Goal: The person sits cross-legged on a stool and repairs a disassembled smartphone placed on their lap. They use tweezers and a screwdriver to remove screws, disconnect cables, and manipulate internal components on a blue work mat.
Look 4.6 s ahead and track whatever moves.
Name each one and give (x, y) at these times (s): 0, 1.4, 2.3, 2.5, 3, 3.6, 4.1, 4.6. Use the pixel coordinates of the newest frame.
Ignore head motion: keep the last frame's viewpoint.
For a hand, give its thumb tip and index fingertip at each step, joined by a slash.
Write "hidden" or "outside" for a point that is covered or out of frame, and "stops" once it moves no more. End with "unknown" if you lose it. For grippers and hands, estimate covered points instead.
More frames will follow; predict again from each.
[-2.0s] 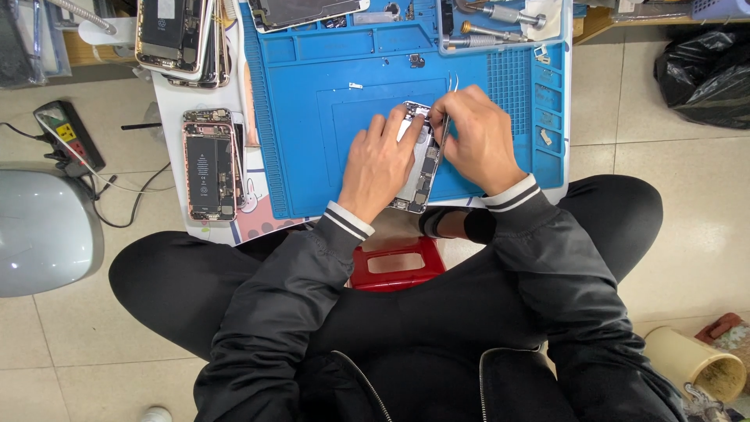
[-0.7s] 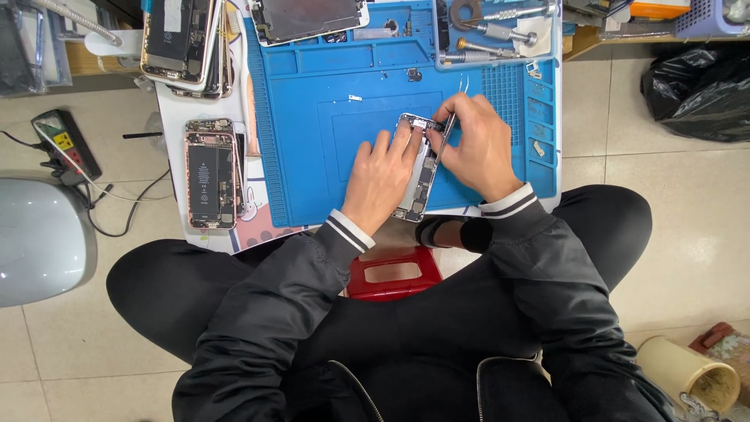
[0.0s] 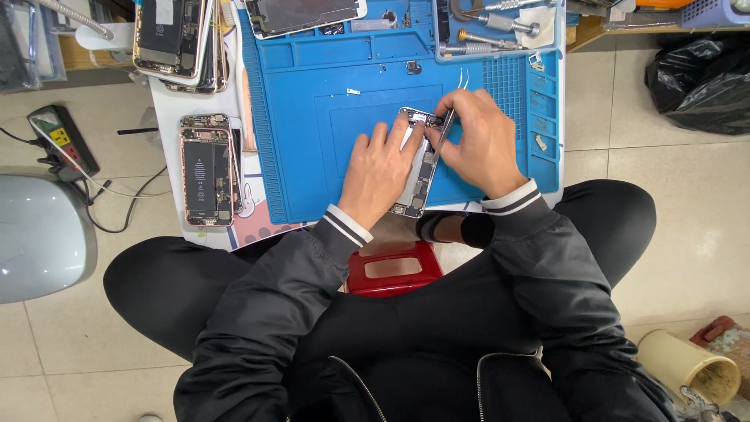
metal tweezers: (450, 116) (489, 139) (454, 158) stops
right hand: (430, 129)/(440, 115) (473, 123)/(475, 123) (436, 138)/(438, 139) stops

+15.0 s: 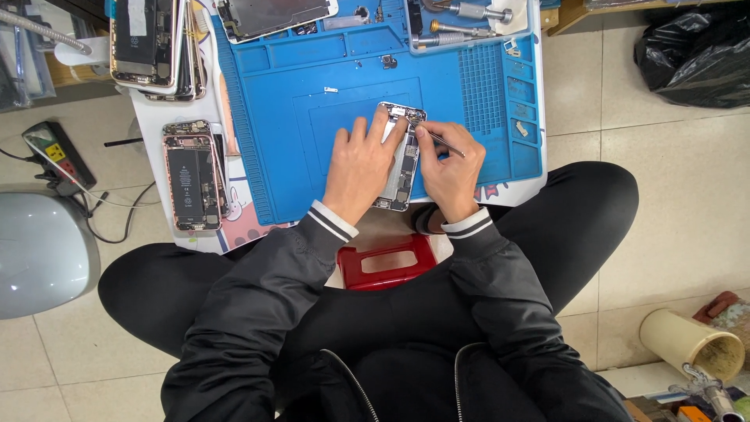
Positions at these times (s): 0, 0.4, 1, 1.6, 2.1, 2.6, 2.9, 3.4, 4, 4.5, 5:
metal tweezers: (442, 142) (439, 143) (440, 143) (439, 145) (455, 137) (460, 133) (478, 106) (429, 108) (422, 103) stops
right hand: (420, 126)/(418, 126) (417, 126)/(417, 126) (418, 126)/(417, 125) (418, 128)/(415, 127) (432, 119)/(431, 117) (436, 117)/(433, 112) (450, 89)/(444, 86) (406, 110)/(413, 101) (412, 114)/(409, 100) stops

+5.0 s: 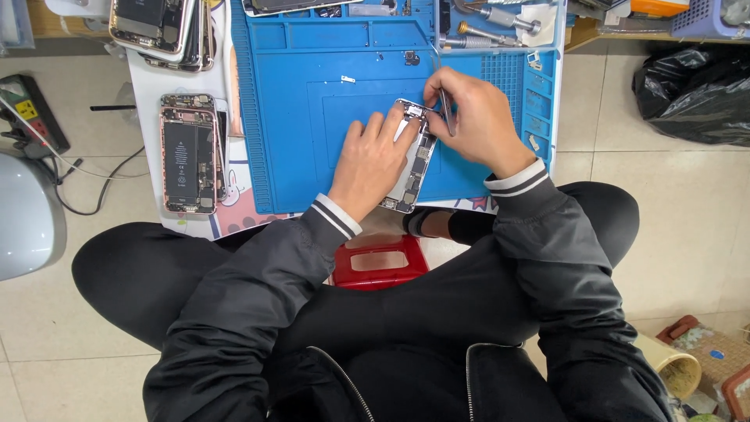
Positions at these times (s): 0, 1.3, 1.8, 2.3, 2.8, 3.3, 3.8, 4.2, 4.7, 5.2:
metal tweezers: (446, 107) (495, 105) (470, 147) (451, 150) (451, 150) (448, 150) (447, 151) (448, 154) (447, 155) (453, 150)
right hand: (434, 114)/(429, 102) (473, 82)/(453, 82) (453, 132)/(453, 126) (433, 134)/(432, 129) (437, 134)/(432, 130) (432, 134)/(431, 129) (432, 133)/(431, 129) (434, 135)/(429, 131) stops

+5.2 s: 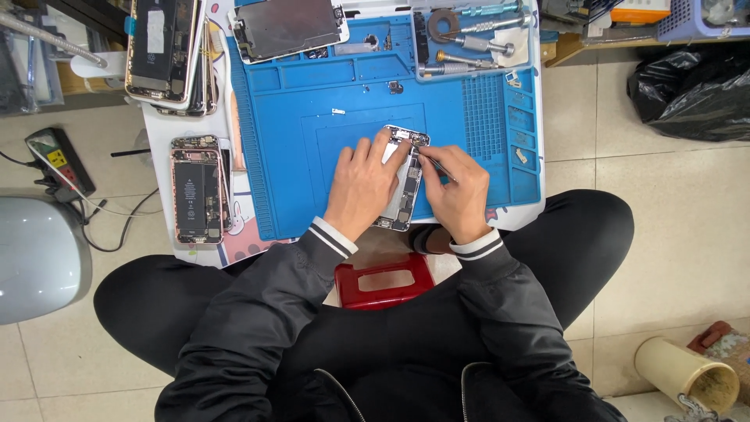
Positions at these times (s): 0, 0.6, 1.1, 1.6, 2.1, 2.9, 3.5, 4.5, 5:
metal tweezers: (438, 169) (439, 165) (438, 165) (437, 165) (438, 156) (504, 105) (444, 139) stops
right hand: (423, 154)/(417, 150) (422, 153)/(418, 149) (423, 154)/(418, 150) (422, 154)/(417, 148) (422, 149)/(418, 146) (491, 101)/(470, 86) (428, 138)/(426, 136) stops

